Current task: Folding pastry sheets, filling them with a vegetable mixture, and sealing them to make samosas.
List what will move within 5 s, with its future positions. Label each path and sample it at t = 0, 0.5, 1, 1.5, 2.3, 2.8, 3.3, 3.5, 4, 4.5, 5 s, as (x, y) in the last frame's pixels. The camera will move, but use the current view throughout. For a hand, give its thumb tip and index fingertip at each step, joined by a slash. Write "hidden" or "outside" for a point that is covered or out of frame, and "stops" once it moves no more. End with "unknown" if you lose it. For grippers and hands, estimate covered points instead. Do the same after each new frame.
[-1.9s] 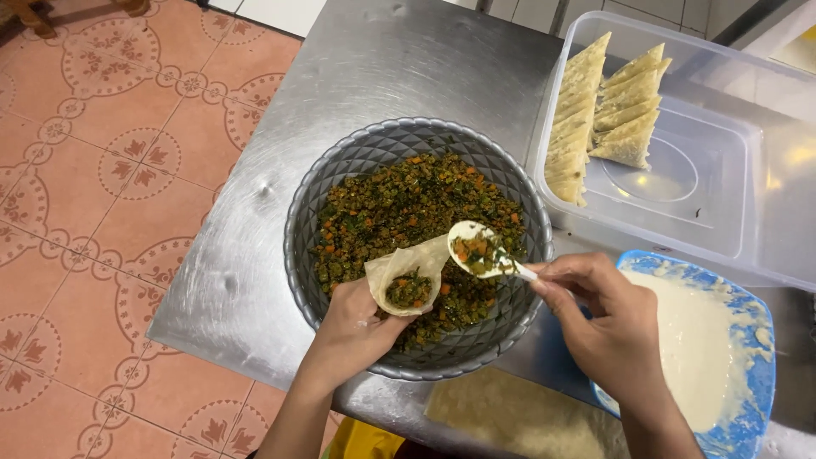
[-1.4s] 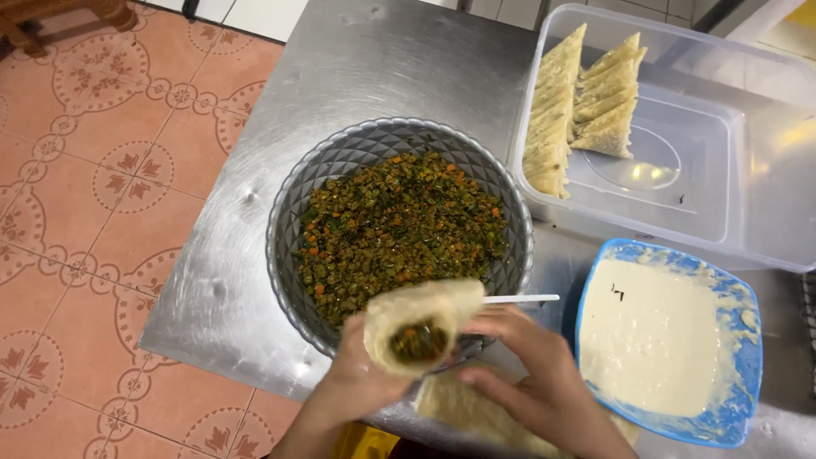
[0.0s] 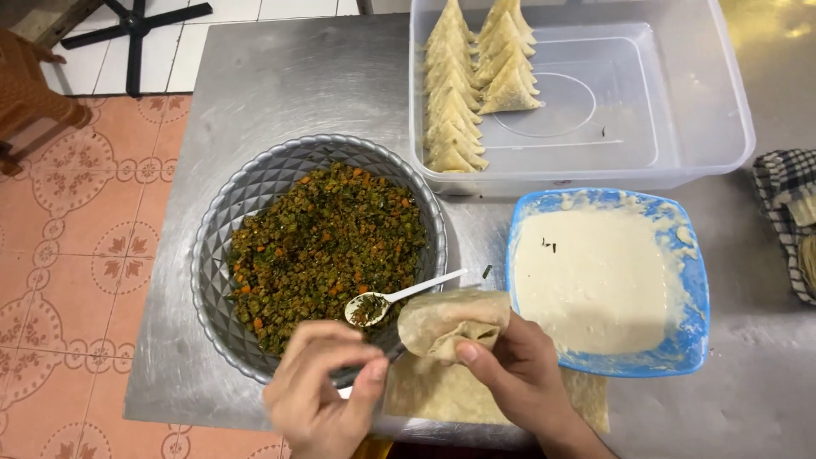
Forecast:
filled samosa pastry: (454, 325) (442, 320) (427, 340) (426, 301) (453, 420) (451, 391) (455, 375) (468, 370) (482, 408) (456, 355) (454, 350)
left hand: (402, 368)/(387, 353) (436, 353)/(450, 346) (420, 379)/(415, 365) (415, 337)/(409, 335) (433, 432)/(423, 414) (454, 455)/(418, 390) (466, 410)/(432, 340) (463, 373)/(453, 350) (480, 443)/(472, 389) (474, 385)/(460, 325) (471, 376)/(453, 317)
right hand: (459, 348)/(449, 320) (465, 336)/(459, 315) (482, 344)/(459, 281) (444, 366)/(495, 293) (493, 372)/(490, 325) (469, 434)/(498, 356) (461, 406)/(516, 344) (462, 401)/(515, 331) (503, 420)/(513, 386) (550, 313)/(561, 282) (594, 340)/(550, 304)

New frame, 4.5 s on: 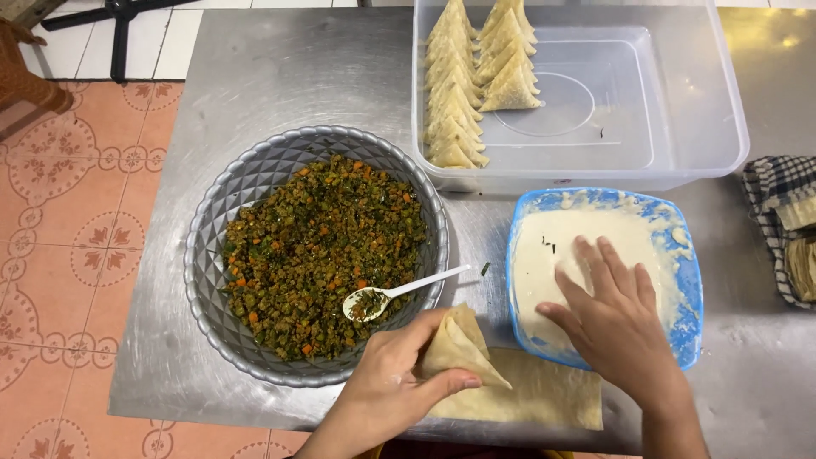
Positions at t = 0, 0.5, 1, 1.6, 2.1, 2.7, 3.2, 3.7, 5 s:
filled samosa pastry: (459, 349) (457, 345) (478, 384) (453, 349) (480, 356) (471, 368) (446, 361) (441, 338) (457, 347)
left hand: (477, 379)/(462, 320) (475, 370)/(456, 312) (489, 411)/(488, 342) (452, 380)/(445, 311) (480, 381)/(467, 319) (497, 407)/(484, 332) (472, 372)/(455, 328) (435, 352)/(428, 310) (486, 383)/(451, 287)
right hand: (549, 309)/(561, 278) (601, 336)/(555, 300) (531, 373)/(473, 336) (427, 406)/(469, 348) (551, 426)/(555, 341) (537, 379)/(529, 316) (481, 377)/(509, 347) (557, 299)/(574, 264) (584, 327)/(542, 297)

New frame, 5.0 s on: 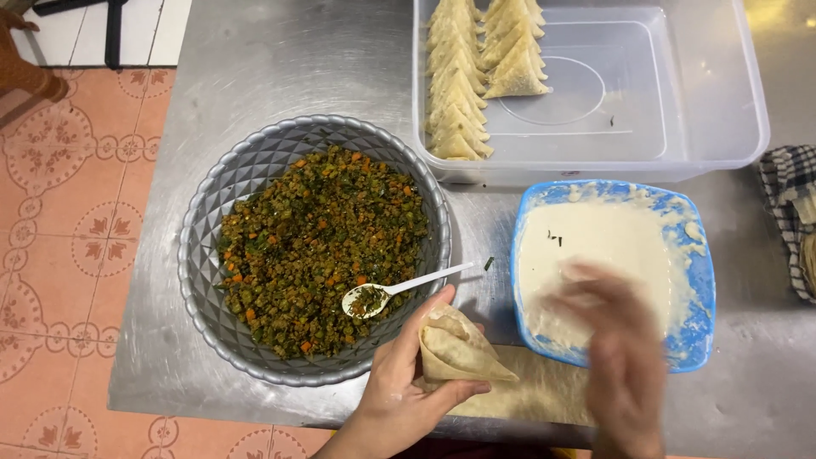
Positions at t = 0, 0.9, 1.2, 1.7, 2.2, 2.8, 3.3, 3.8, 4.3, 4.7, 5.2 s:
filled samosa pastry: (459, 349) (473, 355) (460, 343) (461, 350) (464, 348) (478, 393) (463, 414) (455, 382) (451, 360) (447, 363) (439, 372)
left hand: (489, 387)/(454, 287) (498, 389)/(470, 294) (483, 376)/(468, 292) (487, 384)/(469, 293) (486, 376)/(467, 298) (472, 427)/(476, 369) (442, 451)/(445, 435) (445, 378)/(447, 345) (446, 351)/(451, 320) (436, 344)/(439, 334) (423, 355)/(433, 347)
right hand: (593, 333)/(549, 299) (537, 341)/(478, 340) (509, 386)/(450, 349) (574, 378)/(506, 384) (501, 369)/(508, 345) (514, 371)/(526, 368) (492, 390)/(506, 391) (496, 378)/(502, 362) (474, 379)/(484, 360) (470, 382)/(482, 363) (468, 375)/(474, 355)

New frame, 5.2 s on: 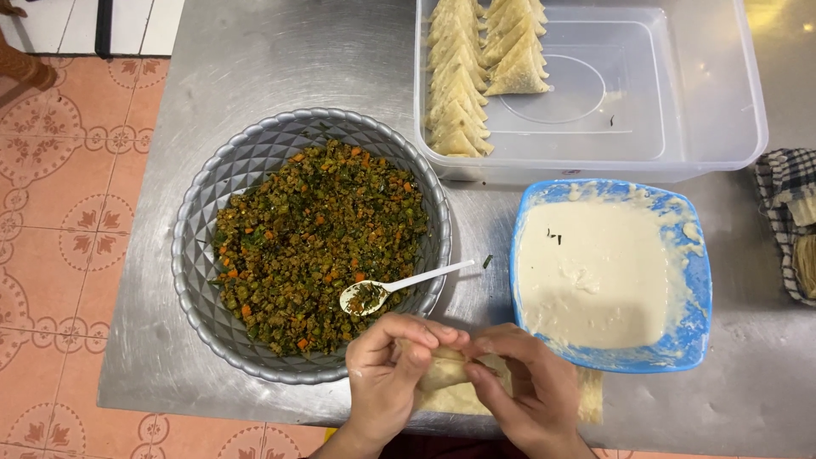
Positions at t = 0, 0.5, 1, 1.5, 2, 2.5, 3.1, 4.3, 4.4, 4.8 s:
filled samosa pastry: (441, 368) (441, 364) (445, 337) (468, 342) (419, 332) (380, 325) (326, 321) (294, 316) (290, 315) (272, 319)
left hand: (426, 351)/(435, 343) (420, 363)/(439, 319) (456, 343)/(460, 319) (479, 348)/(481, 319) (433, 341)/(434, 312) (388, 328)/(381, 297) (333, 321)/(327, 293) (309, 319)/(301, 292) (301, 318)/(297, 291) (284, 325)/(277, 296)
right hand: (470, 371)/(476, 351) (471, 359)/(480, 345) (545, 336)/(542, 325) (558, 354)/(557, 332) (632, 372)/(636, 363) (693, 441)/outside (695, 434)/(704, 418) (696, 361)/(734, 337) (675, 347)/(708, 321) (771, 399)/outside

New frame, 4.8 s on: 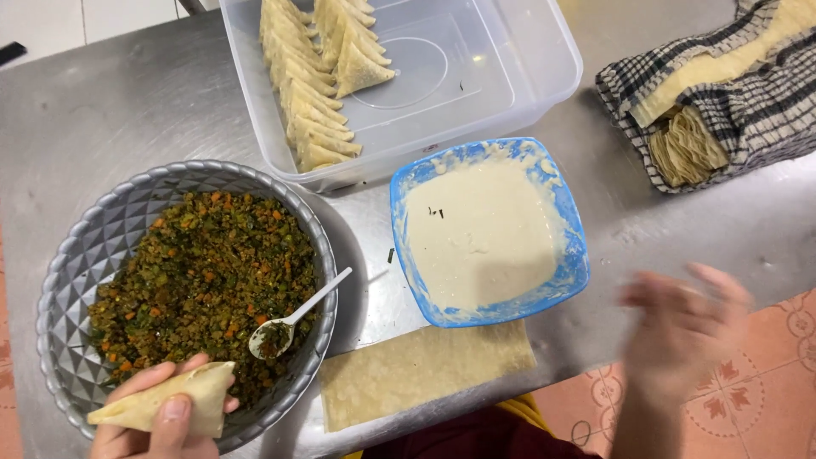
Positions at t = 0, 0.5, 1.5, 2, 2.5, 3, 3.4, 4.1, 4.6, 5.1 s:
filled samosa pastry: (171, 399) (165, 404) hidden hidden (166, 400) (193, 389) (169, 404) (172, 384) (174, 371) (275, 103)
right hand: (655, 290)/(696, 279) (693, 340)/(724, 341) outside/(769, 260) (789, 329)/(738, 261) (745, 356)/(717, 324) outside (801, 347)/(746, 271) (700, 272)/(614, 223) (705, 318)/(633, 228) (722, 293)/(706, 234)

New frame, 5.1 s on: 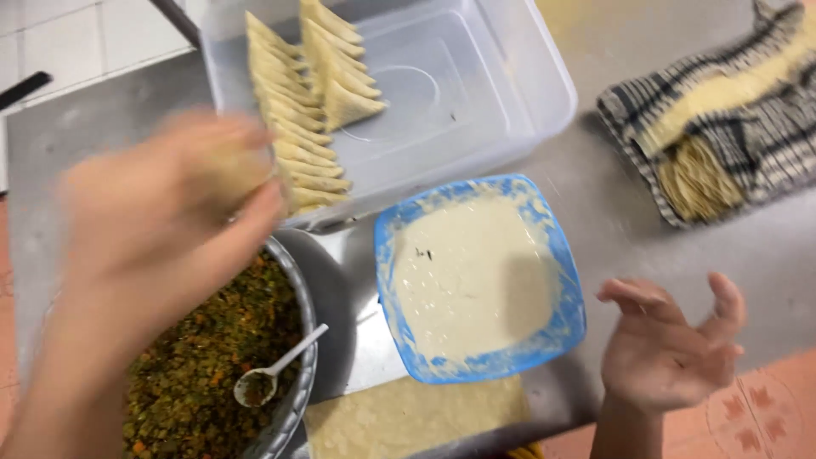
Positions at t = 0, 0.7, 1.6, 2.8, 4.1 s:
filled samosa pastry: (229, 175) (351, 112) (350, 117) (340, 126) (340, 126)
rectangular pastry sheet: (418, 417) (418, 417) (418, 417) (423, 408) outside
left hand: (262, 186)/(251, 169) (334, 118)/(331, 107) (314, 133)/(337, 100) outside/(444, 441) outside
right hand: (731, 355)/(714, 283) (682, 312)/(675, 282) (648, 300)/(655, 276) (462, 433)/(473, 406) outside/(411, 431)

